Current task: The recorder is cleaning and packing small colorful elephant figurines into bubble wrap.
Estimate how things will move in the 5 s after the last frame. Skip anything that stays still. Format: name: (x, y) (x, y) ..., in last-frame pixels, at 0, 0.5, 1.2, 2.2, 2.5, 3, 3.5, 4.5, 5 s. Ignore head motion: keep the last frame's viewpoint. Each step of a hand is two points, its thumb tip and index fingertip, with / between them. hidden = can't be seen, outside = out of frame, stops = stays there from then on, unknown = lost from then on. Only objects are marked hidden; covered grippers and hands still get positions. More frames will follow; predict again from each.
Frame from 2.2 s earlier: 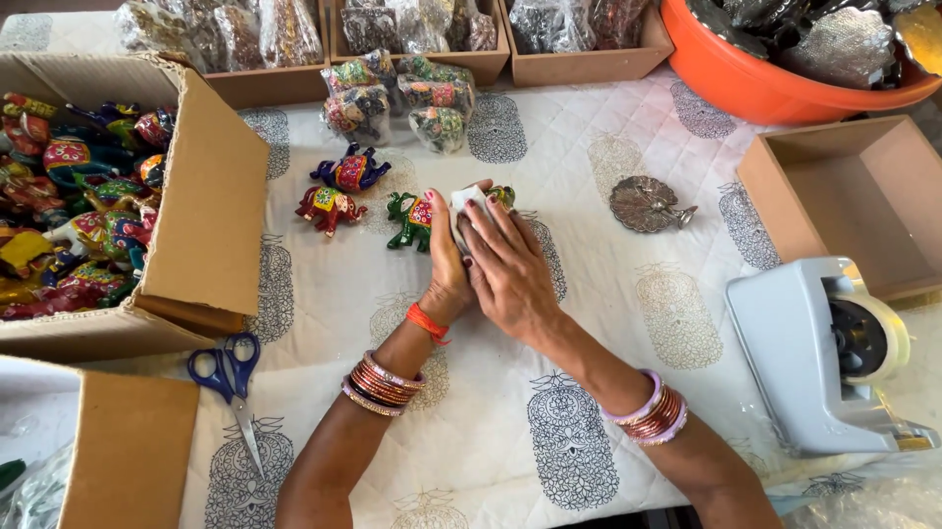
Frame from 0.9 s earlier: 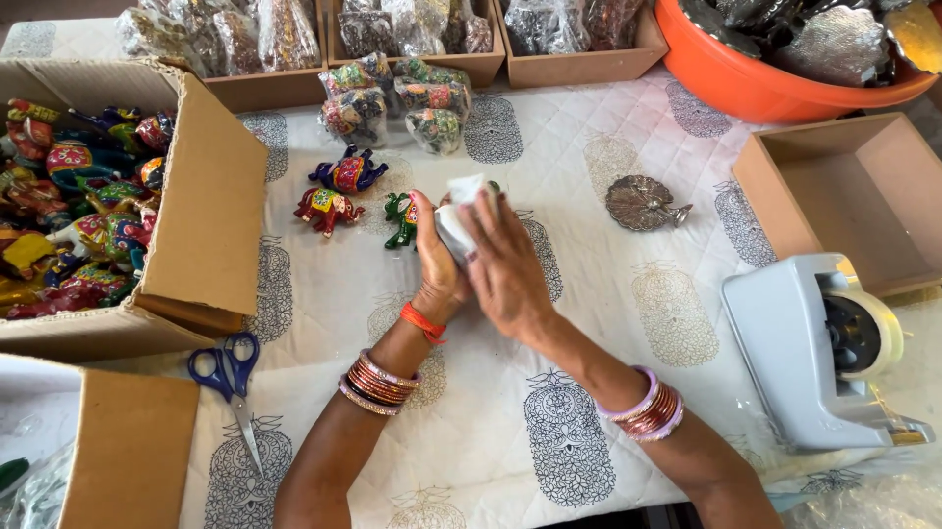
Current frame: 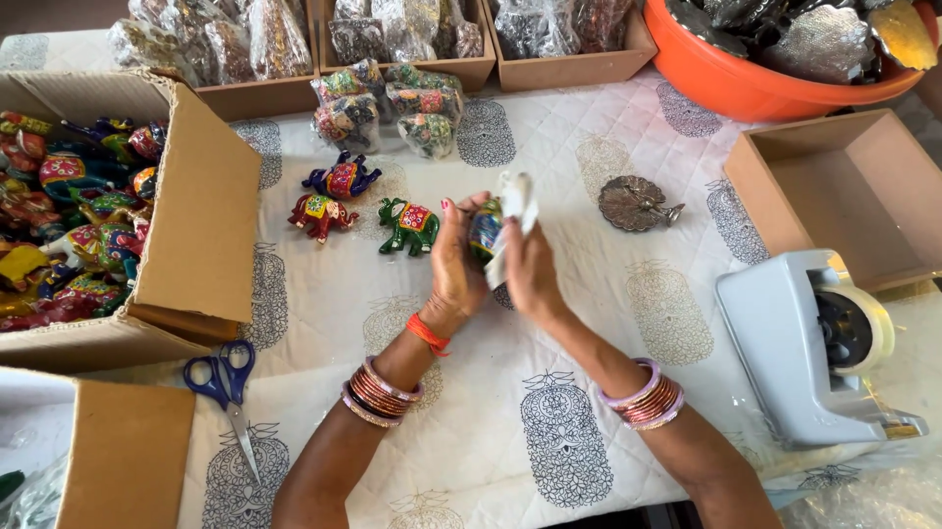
green elephant figurine with blue saddle: (486, 232) (476, 251) hidden (480, 231) (471, 229) hidden hidden (461, 237) (459, 232)
white wiping cloth: (514, 220) (497, 227) (484, 227) (492, 239) (486, 227) (494, 221) (497, 216) (493, 227) (492, 230)
left hand: (440, 202)/(484, 195) (479, 214)/(478, 202) (470, 205)/(465, 197) (471, 205)/(462, 200) (451, 202)/(450, 203) (474, 219)/(478, 232) (458, 208)/(465, 221) (445, 198)/(454, 205) (447, 205)/(447, 202)
right hand: (509, 226)/(511, 200) (502, 231)/(503, 224) (480, 255)/(498, 212) (504, 232)/(492, 238) (482, 257)/(493, 218) (492, 248)/(488, 203) (481, 251)/(483, 204) (490, 249)/(490, 200) (482, 251)/(483, 203)

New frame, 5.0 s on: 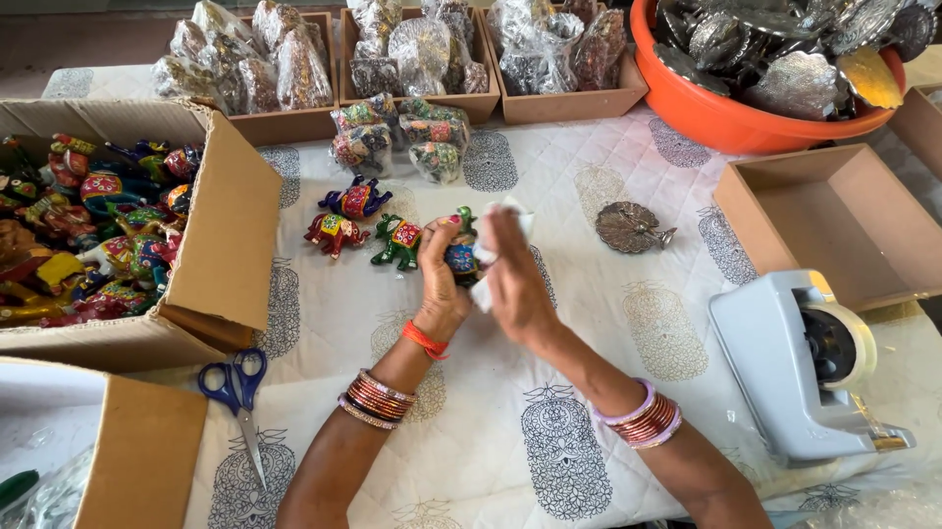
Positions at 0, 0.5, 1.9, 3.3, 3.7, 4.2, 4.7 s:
green elephant figurine with blue saddle: (462, 250) (478, 247) (456, 240) (468, 258) (465, 265) (464, 269) (461, 248)
white wiping cloth: (493, 247) (502, 266) (477, 275) (499, 259) (493, 261) (480, 255) (480, 263)
left hand: (452, 224)/(451, 222) (458, 217)/(458, 211) (440, 215)/(444, 214) (461, 222)/(473, 221) stops
right hand: (484, 266)/(485, 221) (510, 250)/(511, 223) (491, 283)/(478, 259) (509, 275)/(493, 247) (500, 275)/(483, 251) (492, 274)/(477, 249) (490, 276)/(481, 238)

